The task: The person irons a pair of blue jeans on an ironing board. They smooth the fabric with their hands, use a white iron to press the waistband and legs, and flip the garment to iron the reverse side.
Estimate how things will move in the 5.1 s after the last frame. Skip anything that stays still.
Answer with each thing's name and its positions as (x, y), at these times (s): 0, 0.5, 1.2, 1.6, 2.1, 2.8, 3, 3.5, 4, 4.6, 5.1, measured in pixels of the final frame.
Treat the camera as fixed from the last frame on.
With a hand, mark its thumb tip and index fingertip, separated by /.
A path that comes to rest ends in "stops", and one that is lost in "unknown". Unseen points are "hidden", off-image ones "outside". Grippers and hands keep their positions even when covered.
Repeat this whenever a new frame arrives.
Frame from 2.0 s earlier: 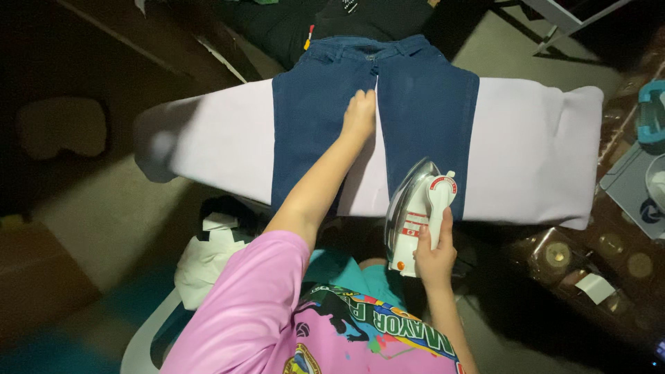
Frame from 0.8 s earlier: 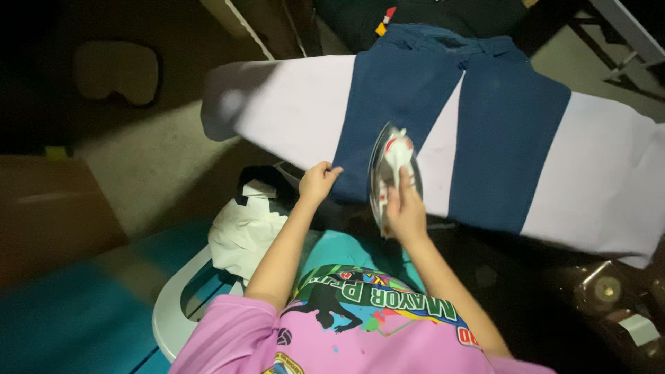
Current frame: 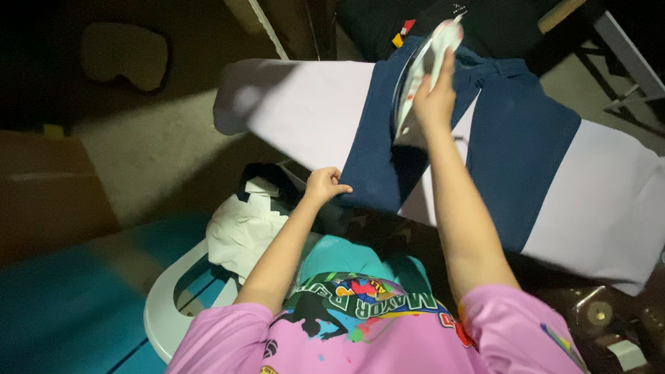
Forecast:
white clothes iron: (422, 85) (368, 196) (401, 80) (383, 118) (360, 195) (449, 79) (438, 94) (399, 187) (431, 139) (441, 90) (405, 199)
left hand: (349, 193)/(338, 182) (330, 189)/(323, 179) (332, 195)/(323, 184) (325, 180)/(326, 180) (321, 166)/(323, 159) (343, 174)/(333, 153) (344, 171)/(335, 150) (339, 153)/(335, 137) (344, 157)/(354, 138) (342, 154)/(349, 135) (374, 117)/(381, 93)
right hand: (428, 79)/(453, 48) (364, 209)/(377, 180) (407, 74)/(431, 44) (384, 118)/(404, 90) (356, 205)/(369, 179) (459, 63)/(492, 36) (443, 85)/(473, 55) (391, 202)/(402, 174) (431, 153)/(453, 126) (445, 83)/(474, 50) (402, 214)/(419, 185)

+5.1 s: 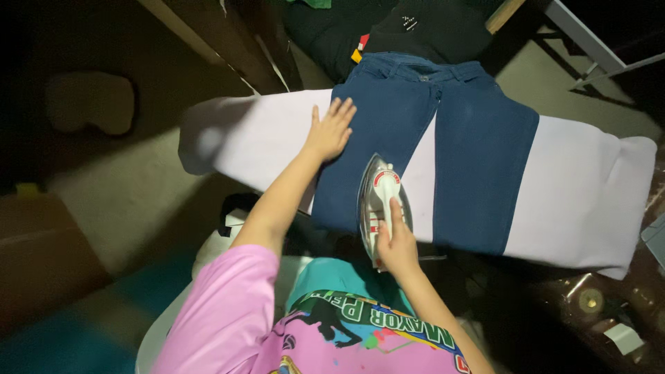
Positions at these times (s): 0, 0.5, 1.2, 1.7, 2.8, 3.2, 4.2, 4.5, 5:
white clothes iron: (383, 208) (384, 131) (359, 136) (341, 206) (491, 151) (504, 130) (658, 222) (661, 215) outside
left hand: (348, 131)/(352, 108) (325, 152)/(320, 131) (317, 167)/(313, 146) (290, 146)/(293, 134) (391, 200)/(389, 174) (393, 195)/(390, 173) (513, 216)/(519, 188) (517, 219)/(525, 192) (481, 197)/(495, 181)
right hand: (383, 222)/(395, 193) (385, 137)/(400, 108) (357, 139)/(371, 109) (345, 209)/(352, 179) (481, 157)/(512, 128) (494, 134)/(518, 100) (623, 225)/(664, 203) (625, 212)/outside (647, 221)/outside

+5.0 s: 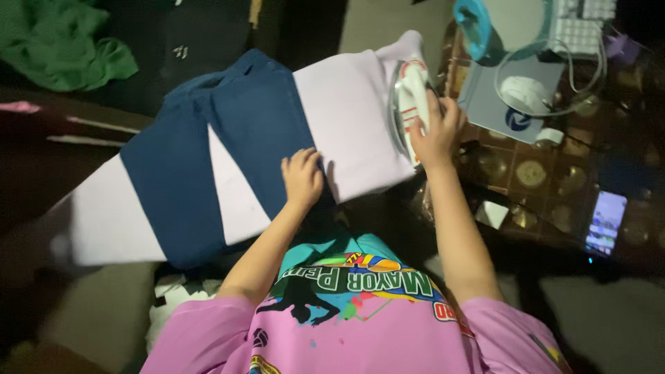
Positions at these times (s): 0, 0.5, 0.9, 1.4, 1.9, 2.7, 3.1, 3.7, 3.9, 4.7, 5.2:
white clothes iron: (412, 111) (392, 119) stops
blue jeans: (237, 135) (237, 135) (233, 136) (222, 141) (214, 134) (240, 119) (233, 124) (228, 125) (225, 128) (225, 128) (187, 149)
left hand: (316, 172)/(316, 154) (272, 202)/(251, 195) (274, 202)/(266, 196) (259, 204)/(266, 191) (222, 160)/(223, 124) (218, 107)/(193, 90) (270, 199)/(249, 176) (282, 212)/(263, 191) (290, 208)/(273, 187) (190, 235)/(168, 232) (158, 239)/(169, 229)
right hand: (418, 121)/(428, 94) (333, 178)/(332, 155) (314, 177)/(327, 162) (308, 176)/(309, 178) (280, 117)/(275, 117) (298, 100)/(302, 78) (308, 187)/(316, 165) (308, 189)/(308, 167) (282, 191)/(272, 171) (238, 211)/(241, 195) (218, 202)/(213, 211)

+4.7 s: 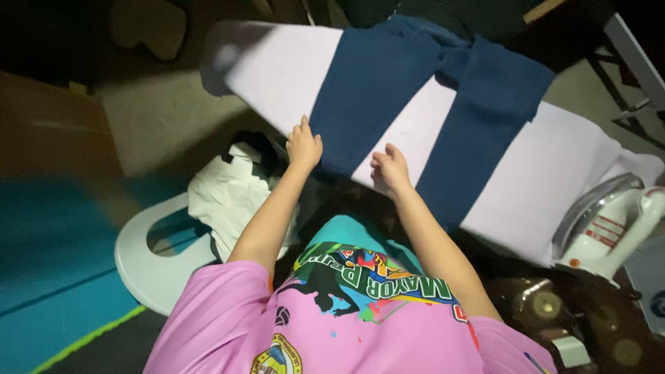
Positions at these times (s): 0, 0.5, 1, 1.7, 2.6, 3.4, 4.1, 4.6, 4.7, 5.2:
white clothes iron: (609, 226) (609, 226) (609, 226) (609, 226) (609, 226) (662, 208) (577, 196) (470, 189) (462, 189) (423, 153)
blue jeans: (476, 96) (423, 79) (420, 56) (418, 71) (488, 82) (488, 82) (479, 93) (461, 90) stops
left hand: (319, 137)/(304, 119) (313, 124)/(322, 122) (364, 32)/(388, 1) (352, 84)/(347, 63) (378, 147)/(378, 120) (465, 203)/(474, 175) (416, 200)/(406, 204) (387, 182)/(383, 183) (385, 183)/(382, 182) (387, 189)/(383, 183)
right hand: (377, 155)/(386, 143) (385, 140)/(373, 142) (441, 39)/(439, 44) (404, 114)/(415, 102) (467, 155)/(489, 139) (615, 221)/(661, 218) (560, 205)/(567, 196) (466, 193)/(468, 186) (461, 193)/(462, 187) (421, 155)/(430, 150)

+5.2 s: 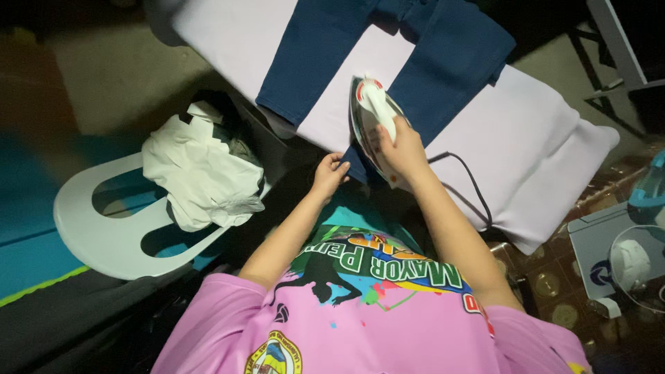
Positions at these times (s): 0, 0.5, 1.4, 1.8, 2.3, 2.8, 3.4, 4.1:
white clothes iron: (379, 127) (401, 175) (392, 140) (408, 145) (418, 121) (415, 156) (409, 93) (401, 82)
blue jeans: (424, 60) (429, 58) (429, 57) (430, 56) (432, 51) (415, 37) stops
left hand: (348, 164)/(345, 158) (344, 161)/(348, 158) (343, 160)/(347, 157) (342, 158)/(344, 157) (344, 158)/(345, 158) (350, 156)/(351, 135) (337, 167)/(352, 106) (326, 163)/(345, 107)
right hand: (381, 130)/(391, 125) (399, 187)/(404, 176) (389, 143)/(398, 136) (404, 150)/(412, 144) (415, 124)/(422, 124) (412, 160)/(421, 156) (408, 102)/(414, 105) (408, 101)/(409, 108)

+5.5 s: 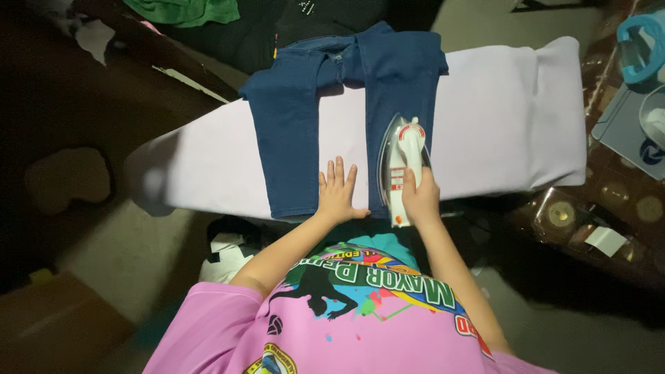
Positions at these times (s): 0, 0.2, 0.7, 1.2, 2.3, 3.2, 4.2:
white clothes iron: (404, 168) (400, 139) (401, 178) (405, 144) (366, 162) (305, 180) (288, 141)
blue jeans: (380, 88) (380, 88) (380, 88) (380, 88) (380, 88) (393, 88) (397, 85)
left hand: (365, 214)/(353, 165) (365, 214)/(350, 164) (367, 214)/(350, 163) (366, 213)/(348, 163) (291, 195)/(273, 184) (290, 201)/(287, 205) (294, 201)/(287, 206)
right hand: (407, 169)/(412, 171) (405, 139)/(410, 144) (407, 180)/(411, 177) (408, 146)/(414, 150) (374, 166)/(379, 156) (306, 184)/(314, 174) (280, 140)/(292, 135)

